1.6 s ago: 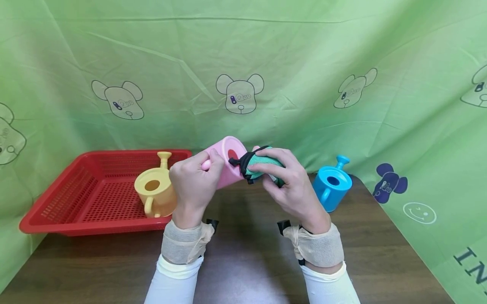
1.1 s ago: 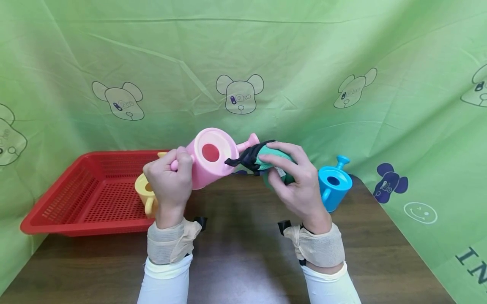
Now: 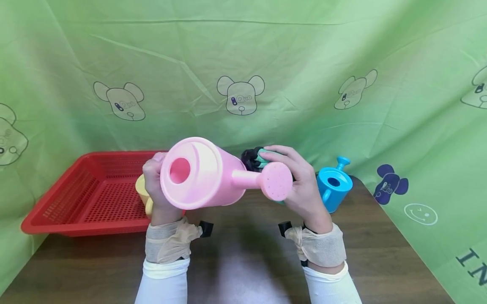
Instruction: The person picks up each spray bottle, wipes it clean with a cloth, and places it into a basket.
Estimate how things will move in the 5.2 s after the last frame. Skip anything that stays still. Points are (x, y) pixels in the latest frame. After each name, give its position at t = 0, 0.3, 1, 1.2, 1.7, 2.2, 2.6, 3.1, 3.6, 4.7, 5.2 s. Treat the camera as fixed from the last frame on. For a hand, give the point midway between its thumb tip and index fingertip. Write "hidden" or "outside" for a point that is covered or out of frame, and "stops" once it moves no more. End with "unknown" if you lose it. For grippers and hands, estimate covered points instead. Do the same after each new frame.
pink watering can: (205, 173) (222, 188) (236, 200) (237, 201) (250, 208) (254, 213) (255, 216) (259, 220) (265, 226) (262, 225) (242, 207)
green cloth with black trim: (259, 160) (275, 163) (274, 172) (274, 174) (264, 170) (264, 172) (267, 173) (268, 174) (264, 177) (266, 179) (276, 184)
left hand: (170, 166) (191, 172) (206, 179) (205, 181) (221, 188) (229, 192) (233, 193) (241, 197) (247, 202) (245, 200) (214, 186)
right hand: (266, 167) (283, 161) (276, 172) (273, 172) (267, 173) (269, 175) (274, 177) (275, 179) (268, 185) (274, 185) (278, 181)

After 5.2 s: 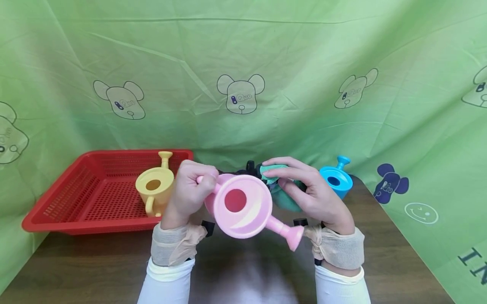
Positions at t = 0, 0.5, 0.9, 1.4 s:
pink watering can: (241, 205) (220, 185) (201, 164) (181, 151)
left hand: (213, 185) (186, 177) (164, 165) (138, 158)
right hand: (278, 180) (281, 173) (289, 158) (288, 157)

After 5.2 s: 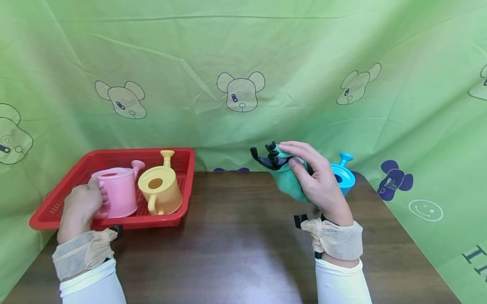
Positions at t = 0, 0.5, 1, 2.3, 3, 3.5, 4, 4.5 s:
pink watering can: (116, 192) (118, 193) (117, 192) (134, 187) stops
green cloth with black trim: (285, 173) (284, 173) (283, 174) hidden (306, 153) (331, 148) (366, 147) (359, 144)
left hand: (100, 188) (99, 197) (102, 202) (97, 187) (130, 168) (138, 163) (168, 164) (271, 180)

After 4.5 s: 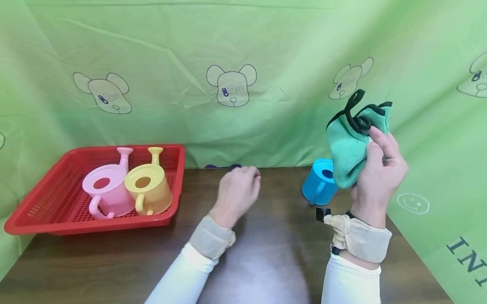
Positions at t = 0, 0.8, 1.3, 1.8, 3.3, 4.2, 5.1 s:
green cloth with black trim: (352, 139) (366, 138) (362, 141) (357, 146) (351, 143) (310, 143) (271, 141)
blue watering can: (320, 182) (320, 182) (323, 179) (323, 180) (272, 150) (218, 150) (222, 145)
left hand: (263, 177) (327, 189) (328, 199) (325, 189) (256, 147) (191, 151) (201, 150)
right hand: (378, 132) (381, 131) (387, 128) (381, 134) (366, 133) (317, 133) (278, 139)

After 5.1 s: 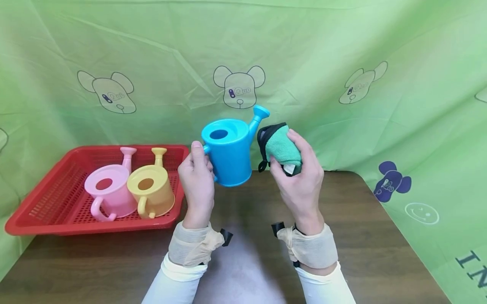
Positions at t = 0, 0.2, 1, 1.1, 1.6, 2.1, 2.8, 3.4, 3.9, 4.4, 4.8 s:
green cloth with black trim: (279, 147) (272, 149) (257, 154) (254, 155) (250, 156) (244, 159) (240, 162) (235, 163) (238, 161) (240, 162) (243, 162)
blue watering can: (228, 151) (229, 149) (230, 147) (228, 147) (224, 142) (218, 138) (211, 135) (204, 134) (202, 137) stops
left hand: (206, 154) (214, 153) (229, 157) (228, 157) (236, 158) (229, 158) (217, 156) (208, 156) (195, 158) (188, 157) (184, 158)
right hand: (287, 145) (277, 147) (258, 154) (254, 156) (249, 158) (243, 162) (239, 165) (236, 167) (239, 164) (241, 163) (243, 161)

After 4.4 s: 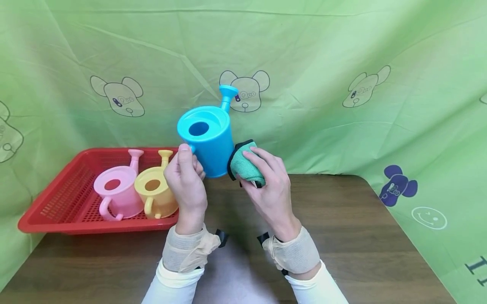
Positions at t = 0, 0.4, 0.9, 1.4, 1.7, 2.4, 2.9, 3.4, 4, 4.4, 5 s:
green cloth with black trim: (245, 163) (248, 163) (255, 161) (260, 159) (263, 157) (269, 156) (280, 150) (278, 151) (274, 153) (271, 154) (268, 156)
blue watering can: (207, 140) (208, 142) (216, 146) (223, 150) (226, 153) (230, 155) (236, 158) (239, 159) (237, 157) (235, 155) (232, 153)
left hand: (195, 158) (191, 159) (199, 159) (205, 160) (207, 161) (210, 163) (213, 165) (218, 166) (219, 166) (216, 167) (211, 167)
right hand: (245, 164) (247, 163) (254, 160) (260, 157) (262, 155) (271, 151) (285, 147) (279, 149) (275, 150) (271, 153) (268, 155)

